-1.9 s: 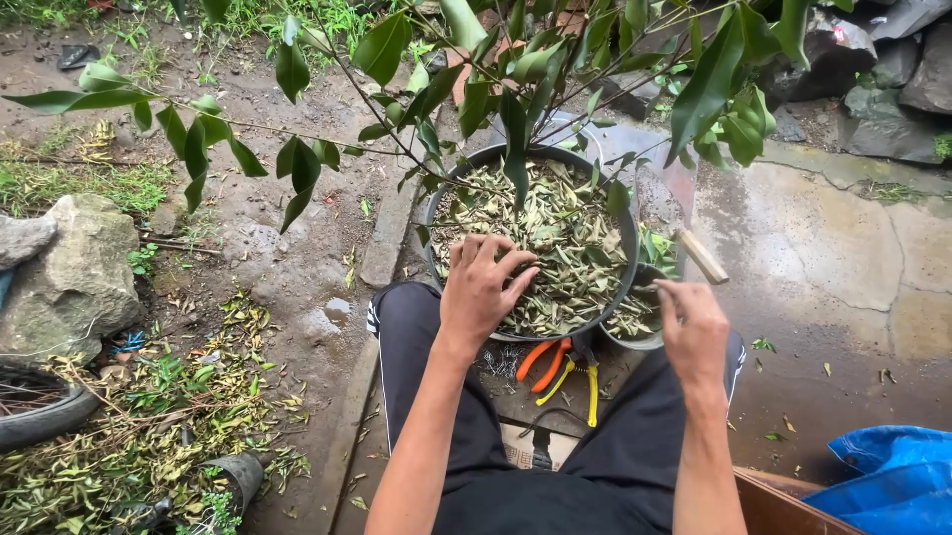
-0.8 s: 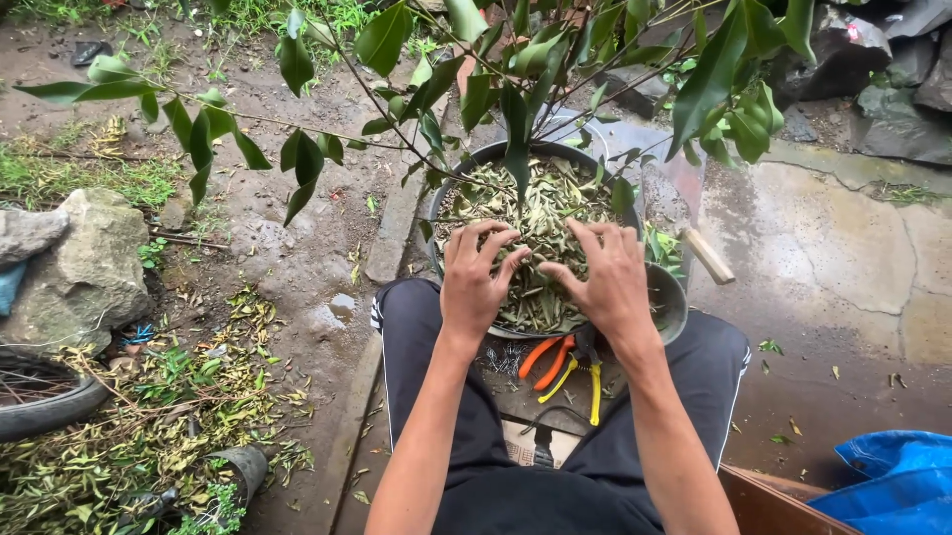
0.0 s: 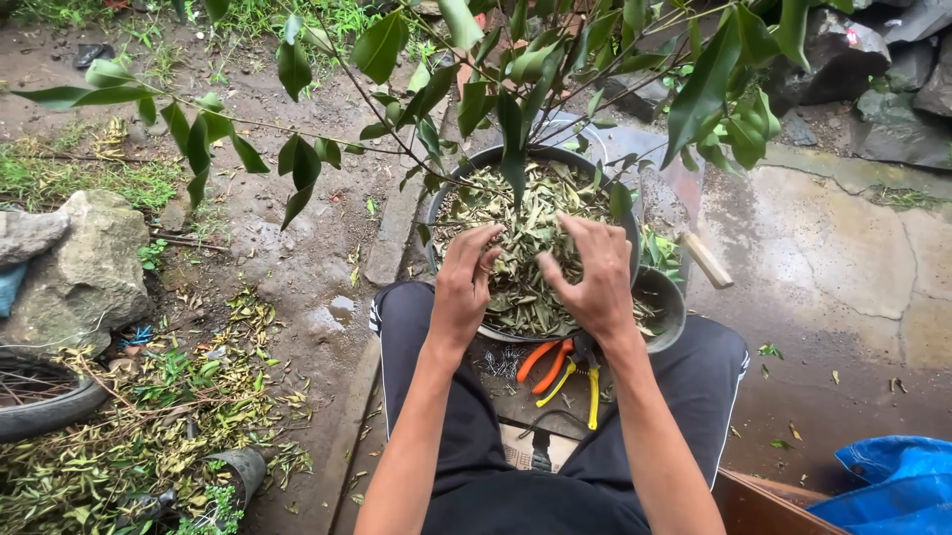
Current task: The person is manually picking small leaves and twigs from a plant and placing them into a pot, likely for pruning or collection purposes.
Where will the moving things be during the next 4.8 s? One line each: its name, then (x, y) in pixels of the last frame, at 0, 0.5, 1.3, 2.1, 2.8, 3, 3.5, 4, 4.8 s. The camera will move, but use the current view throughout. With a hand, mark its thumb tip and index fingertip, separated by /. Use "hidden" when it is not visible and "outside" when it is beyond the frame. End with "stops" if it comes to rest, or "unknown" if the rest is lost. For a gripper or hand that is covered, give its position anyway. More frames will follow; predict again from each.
heap of small dried leaves: (521, 265) (529, 264) (534, 266) (529, 261) (526, 263) (540, 264) (527, 265) stops
left hand: (496, 250)/(504, 226) (508, 269)/(509, 238) (512, 246)/(517, 236) (524, 258)/(521, 258) (520, 254)/(519, 242) (547, 290)/(536, 247) (521, 260)/(521, 244) (503, 248)/(510, 237) (550, 326)/(517, 222)
right hand: (542, 257)/(557, 215) (548, 249)/(554, 219) (558, 249)/(557, 231) (532, 259)/(542, 223) (537, 272)/(532, 255) (566, 247)/(557, 233) (540, 271)/(536, 260) (533, 268)/(533, 257) (544, 294)/(541, 272)

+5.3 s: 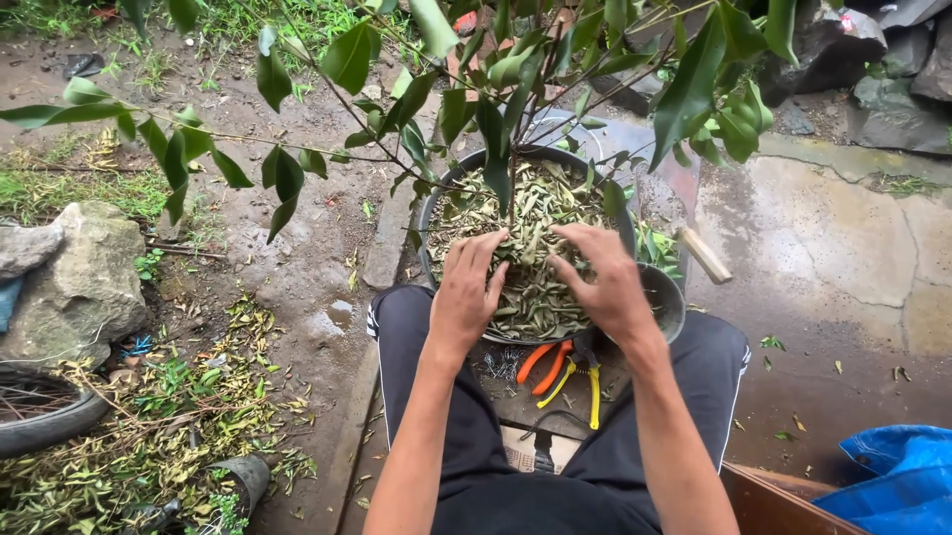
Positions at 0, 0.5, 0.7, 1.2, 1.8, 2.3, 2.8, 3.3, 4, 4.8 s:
heap of small dried leaves: (528, 267) (526, 261) (527, 252) (508, 272) (535, 267) (538, 268) (545, 271) (532, 264) (533, 270) (525, 266)
left hand: (506, 266)/(509, 232) (540, 296)/(513, 229) (513, 277)/(510, 226) (494, 307)/(479, 256) (514, 280)/(523, 242) (552, 288)/(529, 243) (523, 271)/(526, 240) (539, 276)/(517, 230) (542, 296)/(492, 235) (497, 275)/(519, 229)
right hand: (551, 260)/(550, 230) (541, 289)/(540, 237) (535, 272)/(541, 218) (525, 280)/(520, 245) (553, 258)/(546, 240) (626, 272)/(629, 263) (561, 307)/(579, 259) (551, 266)/(546, 229) (579, 259)/(579, 226) (536, 289)/(533, 233)

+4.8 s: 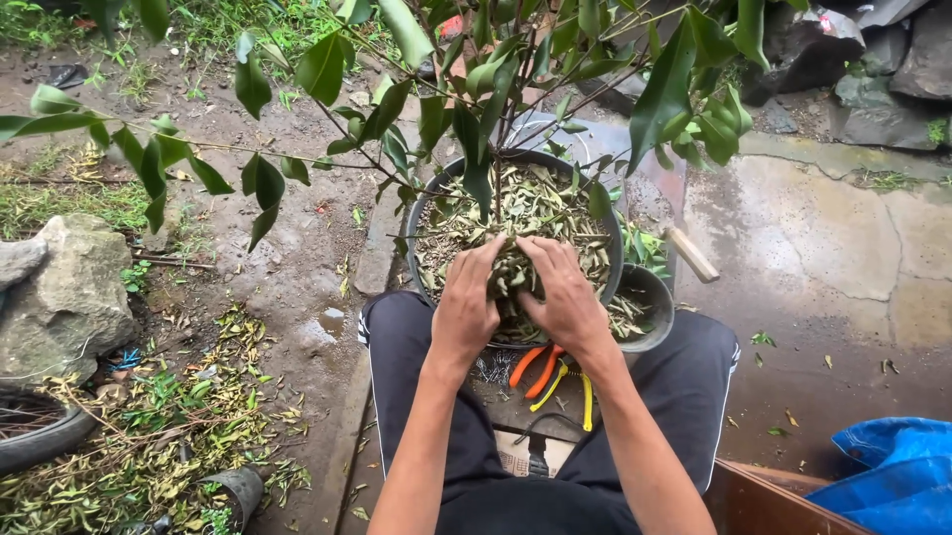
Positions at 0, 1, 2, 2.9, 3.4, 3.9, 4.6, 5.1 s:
heap of small dried leaves: (512, 270) (526, 269) (525, 271) (532, 270) (534, 262) (518, 266) (534, 267) (519, 262)
left hand: (484, 280)/(504, 233) (514, 269)/(521, 237) (515, 268)/(517, 248) (520, 271)/(513, 262) (522, 272)/(516, 267) (514, 265)/(507, 263) (513, 272)/(517, 241) (528, 281)/(514, 234)
right hand: (524, 292)/(519, 237) (527, 278)/(529, 247) (535, 262)/(530, 254) (550, 258)/(550, 244) (648, 291)/(644, 276) (523, 304)/(519, 250) (535, 293)/(548, 227) (526, 264)/(518, 229)

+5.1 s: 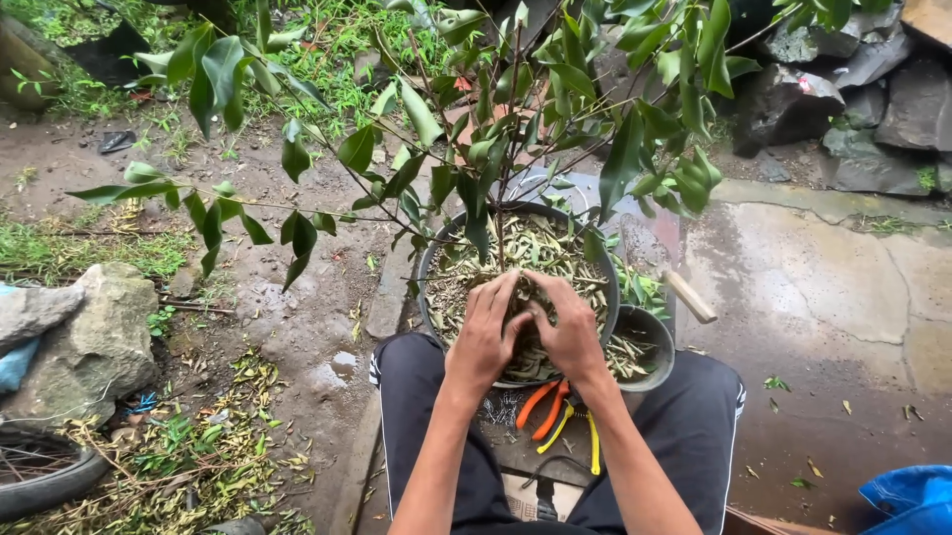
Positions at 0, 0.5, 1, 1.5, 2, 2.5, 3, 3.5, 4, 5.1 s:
left hand: (531, 317)/(517, 274) (508, 305)/(507, 282) (508, 303)/(506, 289) (508, 310)/(508, 294) (507, 306)/(514, 294) (513, 305)/(515, 293) (513, 305)/(515, 295) (512, 304)/(515, 292) (511, 300)/(510, 283) (501, 294)/(499, 286)
right hand: (529, 302)/(521, 270) (518, 311)/(522, 282) (532, 299)/(528, 281) (529, 304)/(531, 291) (528, 301)/(533, 291) (545, 291)/(542, 287) (603, 309)/(602, 297) (565, 331)/(569, 304) (551, 293)/(543, 280) (563, 290)/(554, 282)

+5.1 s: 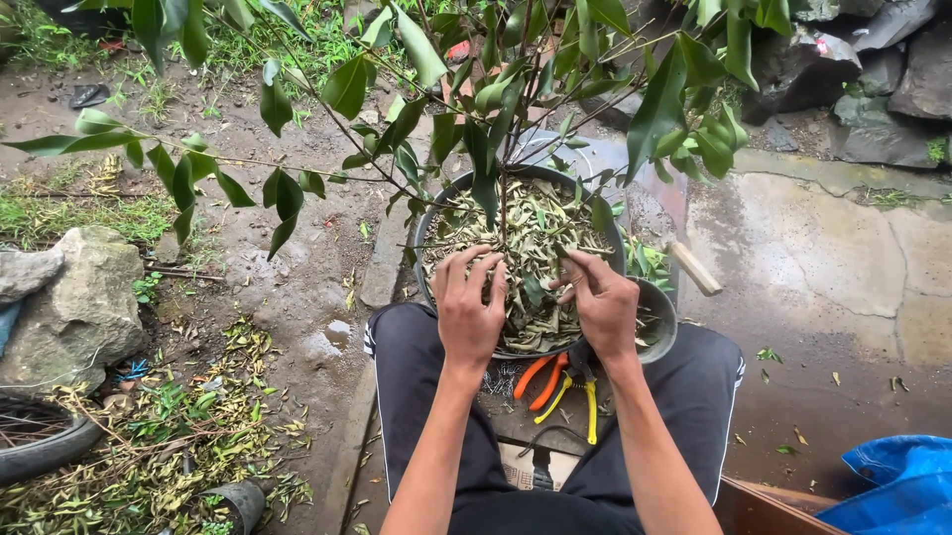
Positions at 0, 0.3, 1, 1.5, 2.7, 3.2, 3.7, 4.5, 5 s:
heap of small dried leaves: (530, 279) (531, 281) (533, 277) (517, 281) (514, 275) (512, 275) (518, 272) (506, 276) (525, 278)
left hand: (503, 266)/(501, 257) (494, 266)/(490, 255) (496, 275)/(508, 256) (512, 337)/(491, 273) (510, 307)/(496, 252) (504, 292)/(497, 256) (502, 282)/(500, 251) (482, 283)/(482, 259) (514, 297)/(518, 282)
right hand: (569, 263)/(559, 255) (566, 266)/(561, 257) (605, 311)/(605, 289) (542, 276)/(532, 248) (537, 306)/(524, 246) (527, 301)/(517, 262) (542, 270)/(537, 246) (525, 284)/(525, 250) (547, 263)/(533, 235)

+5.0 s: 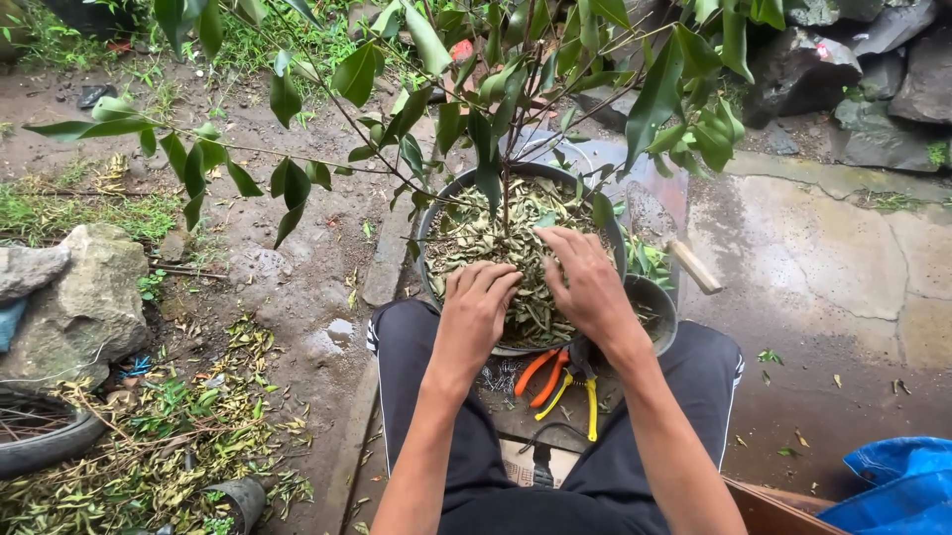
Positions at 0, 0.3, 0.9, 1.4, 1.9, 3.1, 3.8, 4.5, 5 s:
left hand: (515, 292)/(519, 277) (504, 298)/(495, 269) (503, 266)/(508, 248) (492, 264)/(502, 249) (495, 265)/(503, 248) (497, 267)/(505, 253) (519, 276)/(515, 254) (495, 266)/(501, 249) (458, 269)/(476, 257)
right hand: (547, 258)/(534, 231) (527, 281)/(521, 259) (535, 251)/(530, 218) (530, 245)/(520, 238) (528, 287)/(517, 265) (578, 258)/(573, 253) (583, 313)/(590, 276) (525, 294)/(520, 257) (554, 338)/(548, 302)

